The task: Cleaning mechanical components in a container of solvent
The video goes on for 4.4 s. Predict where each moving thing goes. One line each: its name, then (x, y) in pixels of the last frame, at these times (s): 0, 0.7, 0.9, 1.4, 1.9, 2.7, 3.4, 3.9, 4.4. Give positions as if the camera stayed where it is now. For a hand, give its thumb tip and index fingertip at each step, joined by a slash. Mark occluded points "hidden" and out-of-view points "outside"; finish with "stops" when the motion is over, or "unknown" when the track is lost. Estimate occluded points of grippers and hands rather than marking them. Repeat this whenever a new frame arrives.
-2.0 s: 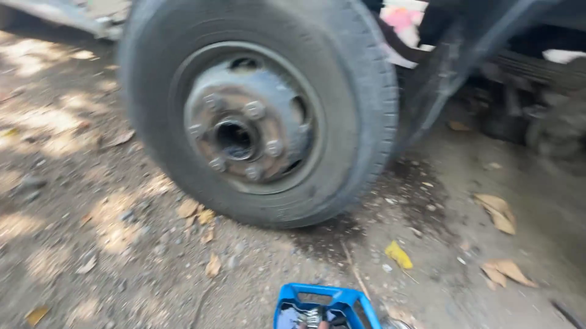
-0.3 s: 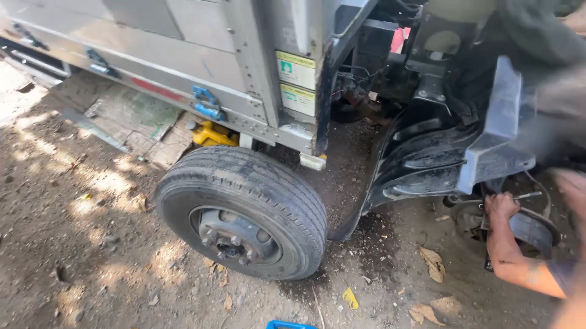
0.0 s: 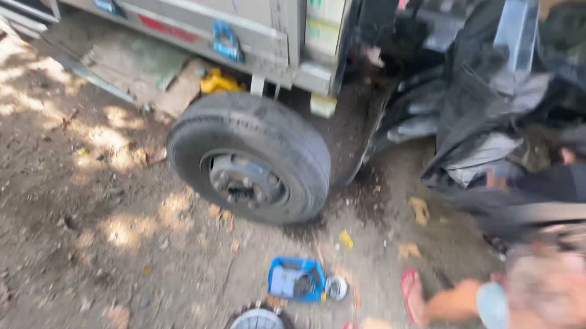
tapered roller bearing: hidden outside outside outside (292, 263) (300, 254) (293, 252) (285, 242) (287, 256)
black greasy ring: hidden outside outside outside (300, 266) (308, 259) (305, 258) (321, 252) (343, 253)
black cloth: (504, 123) outside outside outside (342, 309) (322, 304) stops

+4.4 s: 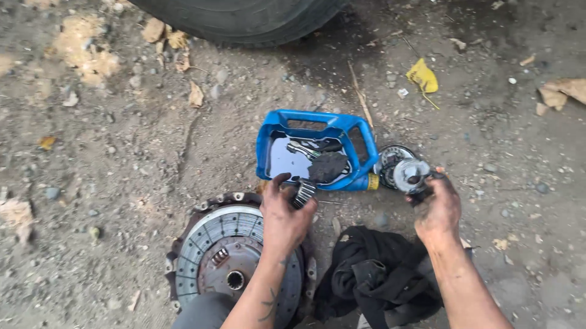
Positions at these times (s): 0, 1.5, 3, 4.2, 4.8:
blue cut-open plastic jug: (316, 152) (324, 161) (346, 173) stops
tapered roller bearing: (303, 193) (252, 230) stops
black greasy ring: (414, 177) hidden (338, 176) (327, 187) (349, 185)
dark gray sponge: (327, 167) (327, 167) (351, 179) (351, 180) (362, 168)
left hand: (312, 201)/(299, 194) (280, 155)/(286, 161) (329, 156)/(342, 164) (320, 168)/(329, 173) (339, 168)/(356, 168)
right hand: (430, 176)/(429, 174) (359, 209)/(360, 200) (339, 189)/(335, 185) (350, 186)/(351, 174) (358, 182)/(354, 163)

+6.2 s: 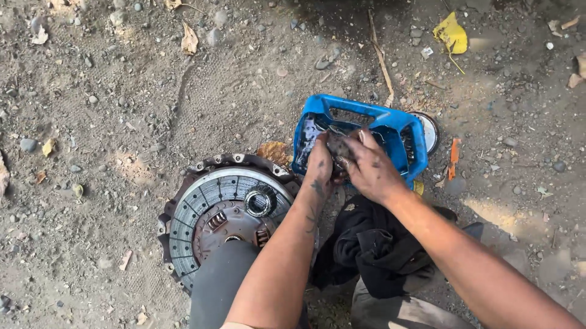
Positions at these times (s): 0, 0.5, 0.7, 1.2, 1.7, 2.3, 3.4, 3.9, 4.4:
black greasy ring: (337, 155) (334, 148) (337, 150) (346, 161) (339, 154) (327, 143) (339, 153) stops
dark gray sponge: (344, 148) (356, 161) (354, 156) (358, 159) (353, 163) (369, 153) (350, 141) (343, 151) (350, 159)
left hand: (328, 130)/(338, 145) (322, 118)/(334, 127) (324, 124)/(336, 133) (333, 120)/(339, 139) (332, 119)/(337, 129) (325, 120)/(335, 131) (327, 139)/(340, 144) (330, 127)/(340, 136) (327, 121)/(341, 133)
right hand: (343, 160)/(338, 151) (354, 167)/(350, 158) (360, 159)/(359, 151) (355, 161)/(348, 151) (349, 168)/(346, 155) (364, 158)/(366, 142) (349, 149)/(348, 138) (340, 157)/(338, 137) (348, 161)/(343, 151)

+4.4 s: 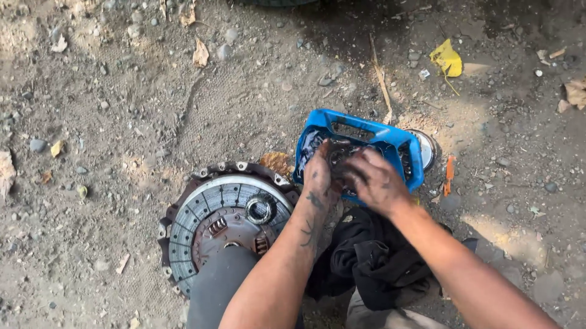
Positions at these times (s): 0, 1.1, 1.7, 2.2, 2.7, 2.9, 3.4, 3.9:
black greasy ring: (338, 164) (326, 167) (344, 172) (342, 162) (344, 167) (345, 168) (346, 163) (327, 155)
dark gray sponge: (351, 169) (353, 170) (358, 166) (350, 161) (355, 160) (356, 162) (356, 156) (356, 178)
left hand: (330, 132)/(342, 144) (317, 151)/(333, 156) (349, 152)/(335, 158) (347, 147)/(354, 154) (339, 132)/(356, 143) (337, 128)/(351, 148) (341, 130)/(345, 161) (339, 141)/(335, 147)
right hand: (349, 171)/(344, 161) (356, 178)/(351, 170) (358, 173)/(350, 151) (341, 169)/(340, 165) (350, 168)/(347, 154) (345, 167)/(349, 167) (350, 159)/(346, 148) (343, 182)/(350, 177)

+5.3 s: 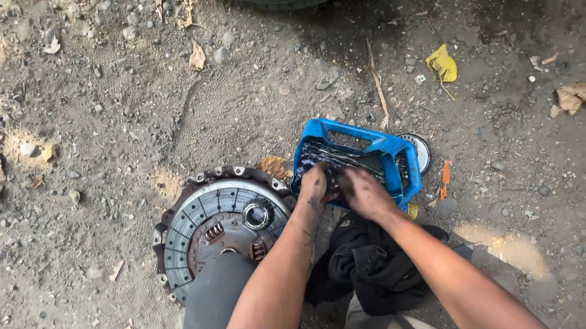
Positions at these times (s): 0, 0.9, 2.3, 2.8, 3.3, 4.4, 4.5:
black greasy ring: (330, 177) (340, 171) (343, 181) (337, 175) (343, 171) (342, 172) (340, 167)
dark gray sponge: (345, 179) (359, 169) (355, 174) (347, 165) (356, 166) stops
left hand: (325, 161)/(334, 167) (334, 151)/(336, 167) (341, 151)/(345, 165) (332, 154)/(341, 169) (350, 163)/(344, 161) (337, 138)/(354, 157) (344, 137)/(342, 152)
right hand: (348, 193)/(341, 174) (355, 171)/(356, 175) (349, 177)/(347, 163) (339, 170)/(336, 161) (344, 175)/(343, 175) (350, 167)/(352, 164) (346, 169)/(342, 161)

